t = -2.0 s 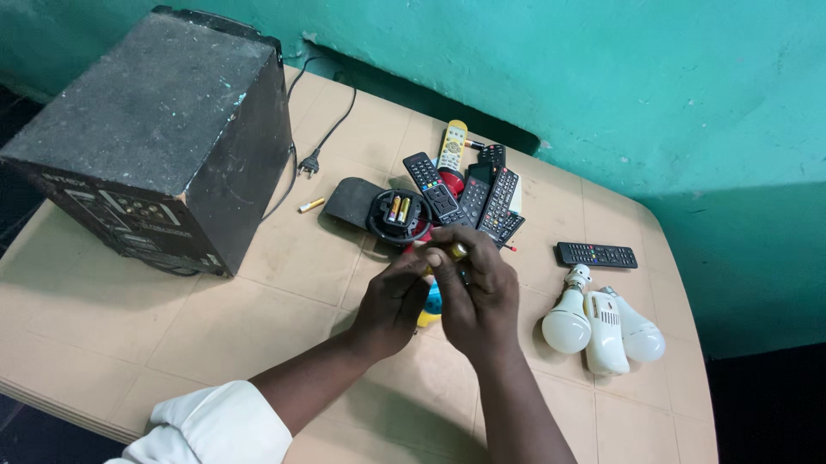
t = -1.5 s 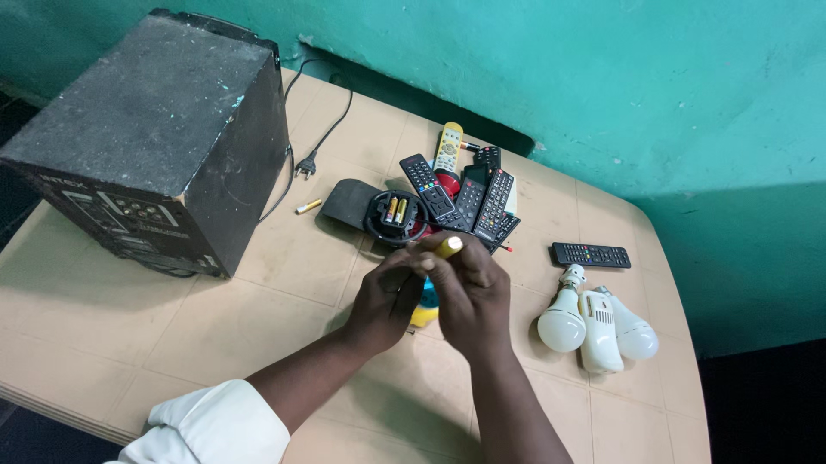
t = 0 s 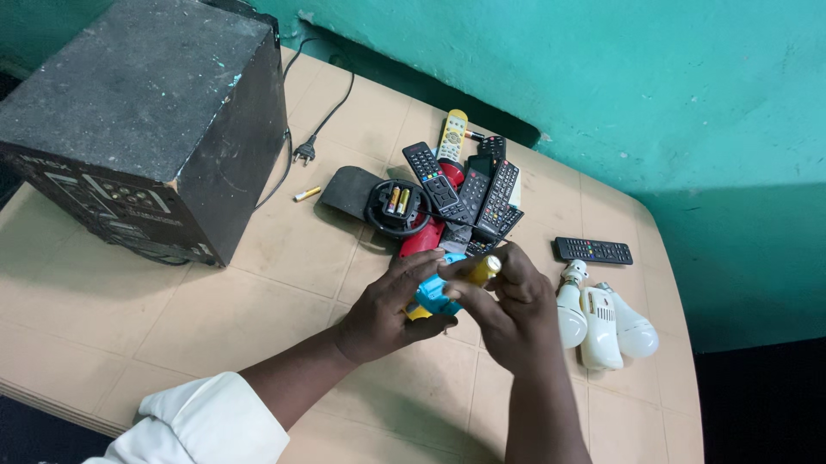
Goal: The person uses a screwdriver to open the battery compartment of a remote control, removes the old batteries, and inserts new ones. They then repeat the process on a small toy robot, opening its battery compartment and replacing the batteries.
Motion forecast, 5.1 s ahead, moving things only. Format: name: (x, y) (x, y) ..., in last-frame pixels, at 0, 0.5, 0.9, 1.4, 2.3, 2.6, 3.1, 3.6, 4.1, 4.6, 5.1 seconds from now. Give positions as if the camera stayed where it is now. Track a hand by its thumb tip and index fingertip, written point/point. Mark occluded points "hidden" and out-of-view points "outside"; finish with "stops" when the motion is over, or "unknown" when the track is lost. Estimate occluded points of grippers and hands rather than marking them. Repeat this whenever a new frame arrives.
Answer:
yellow-handled screwdriver: (476, 275) (493, 271) (518, 269) (515, 265) (507, 275) (525, 259) (498, 239) (505, 244) (501, 245) (506, 245) (519, 259)
right hand: (454, 288)/(466, 275) (469, 270)/(477, 269) (509, 260)/(510, 256) (486, 256)/(511, 267) (552, 282)/(505, 247) (522, 255)/(507, 246) (488, 246)/(490, 235) (499, 247)/(505, 230) (489, 245)/(497, 232) (491, 245)/(501, 237) (516, 261)/(524, 252)

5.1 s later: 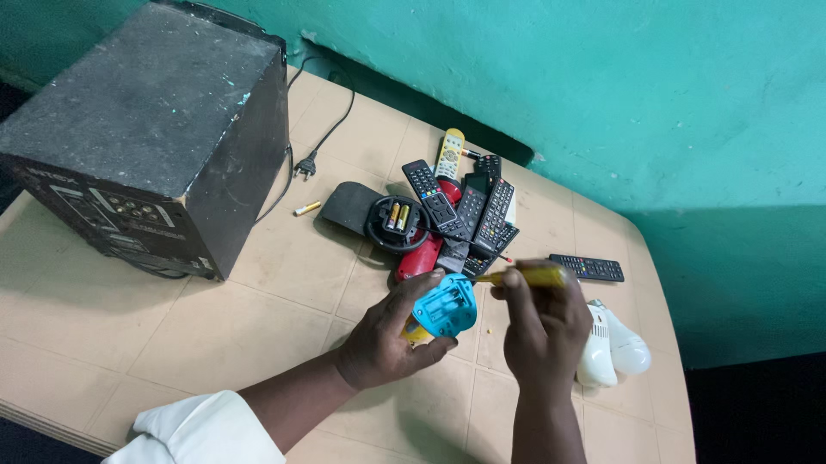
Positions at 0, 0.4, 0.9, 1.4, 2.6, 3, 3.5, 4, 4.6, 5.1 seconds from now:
blue and yellow plastic toy: (443, 308) (443, 326) (448, 333) stops
yellow-handled screwdriver: (516, 277) (526, 355) (527, 358) (526, 354) (519, 352) (518, 364) (526, 356) stops
left hand: (449, 349)/(437, 273) (441, 365)/(440, 289) (441, 369)/(444, 299) (442, 369)/(445, 299) (431, 368)/(442, 309) (429, 367)/(442, 309) (430, 368)/(441, 310) stops
right hand: (513, 278)/(521, 270) (526, 356)/(547, 350) (522, 356)/(546, 354) (519, 349)/(541, 344) (507, 356)/(521, 337) (501, 365)/(514, 351) (525, 356)/(526, 348) (520, 350)/(527, 340) stops

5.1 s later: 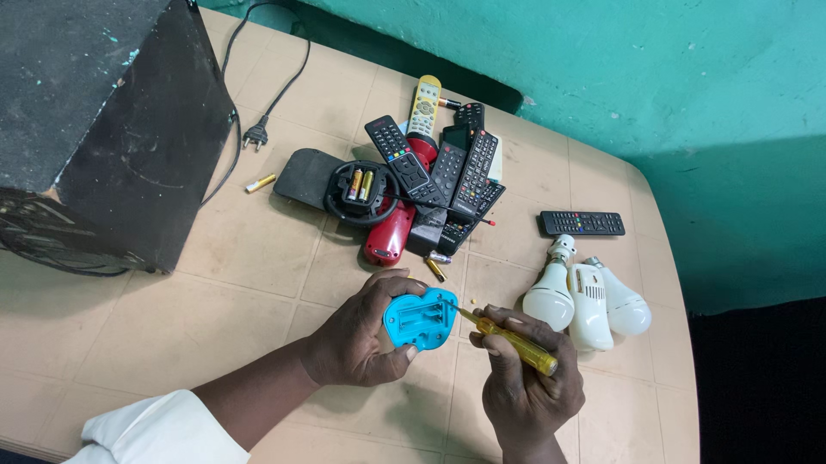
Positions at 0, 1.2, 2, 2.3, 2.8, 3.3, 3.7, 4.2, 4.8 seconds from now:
yellow-handled screwdriver: (503, 336) (501, 339) (501, 355) (502, 348) (501, 350) (507, 333) (498, 347) (500, 344) (491, 332)
right hand: (496, 335)/(514, 323) (482, 334)/(497, 320) (474, 355)/(484, 336) (480, 346)/(503, 333) (477, 346)/(492, 335) (491, 339)/(507, 326) (482, 351)/(501, 334) (500, 353)/(503, 333) (490, 341)/(485, 327)

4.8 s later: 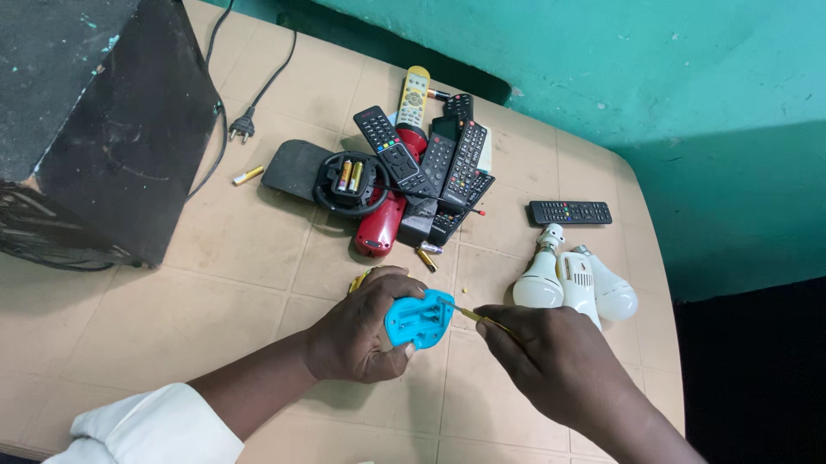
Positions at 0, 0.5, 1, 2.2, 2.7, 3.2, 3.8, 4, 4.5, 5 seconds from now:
yellow-handled screwdriver: (484, 321) (466, 321) (479, 362) (471, 357) (451, 354) (466, 368) (434, 373) (435, 373) (429, 367) (431, 375)
left hand: (405, 352)/(416, 293) (408, 351)/(415, 291) (413, 345)/(411, 283) (412, 337)/(411, 290) (396, 301)/(402, 285) (399, 307)/(403, 287) (400, 310)/(404, 287) (401, 311)/(405, 288) (403, 307)/(407, 292) (384, 297)/(400, 287)
right hand: (484, 330)/(478, 316) (482, 353)/(466, 308) (483, 378)/(484, 355) (477, 379)/(473, 349) (465, 390)/(452, 347) (466, 397)/(467, 356) (443, 392)/(439, 367) (442, 389)/(440, 365) (441, 396)/(440, 362) (439, 396)/(436, 364)

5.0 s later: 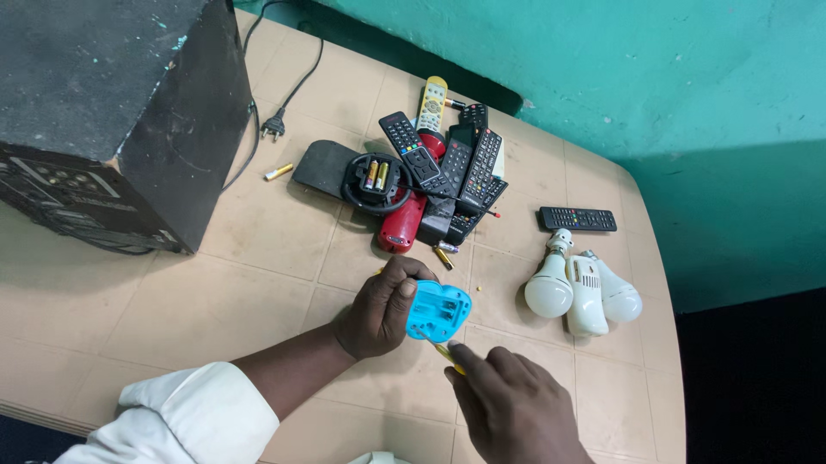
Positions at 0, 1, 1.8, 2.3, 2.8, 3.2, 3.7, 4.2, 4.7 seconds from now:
blue and yellow plastic toy: (436, 311) (372, 253) (407, 284) (413, 291) (411, 292) (409, 281) (417, 291) (420, 293) (419, 286)
yellow-handled screwdriver: (452, 360) (494, 285) (477, 283) (490, 299) (491, 301) (463, 323) (451, 337) (446, 351) (451, 329)
gold AA battery: (443, 258) (443, 258) (460, 284) (473, 287) (459, 297) (444, 324) (442, 335) (433, 348) (441, 323)
left hand: (411, 285)/(425, 279) (323, 221)/(354, 226) (380, 270)/(393, 252) (390, 280)/(399, 260) (391, 282)/(399, 260) (373, 255)/(392, 252) (387, 269)/(403, 262) (404, 285)/(410, 268) (402, 282)/(405, 263)
right hand: (459, 379)/(457, 350) (489, 295)/(491, 289) (467, 294)/(462, 282) (477, 304)/(475, 271) (465, 299)/(466, 282) (443, 323)/(439, 317) (433, 341)/(431, 323) (431, 354)/(422, 334) (441, 330)/(436, 313)

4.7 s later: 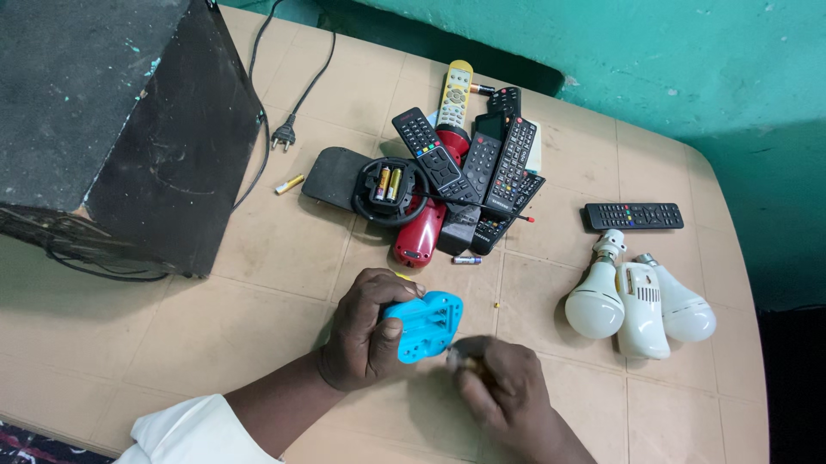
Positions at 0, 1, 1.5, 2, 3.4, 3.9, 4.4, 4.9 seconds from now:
blue and yellow plastic toy: (423, 325) (437, 309) (438, 310) (436, 310) (441, 316) stops
yellow-handled screwdriver: (470, 365) (496, 315) (518, 313) (502, 371) (447, 448) (461, 405) (470, 362) (523, 340)
gold AA battery: (456, 361) (469, 339) (486, 313) (467, 337) (418, 368) (454, 328) (448, 325) (445, 311)
left hand: (402, 323)/(408, 295) (451, 347)/(431, 278) (449, 344)/(437, 285) (447, 345)/(435, 281) (457, 358)/(433, 296) (453, 361)/(445, 300) (453, 367)/(451, 304) (449, 353)/(439, 295)
right hand: (458, 367)/(452, 345) (477, 321)/(465, 306) (498, 316)/(500, 300) (474, 350)/(492, 340) (434, 410)/(436, 401) (454, 369)/(460, 356) (458, 357)/(459, 327) (501, 313)/(503, 303)

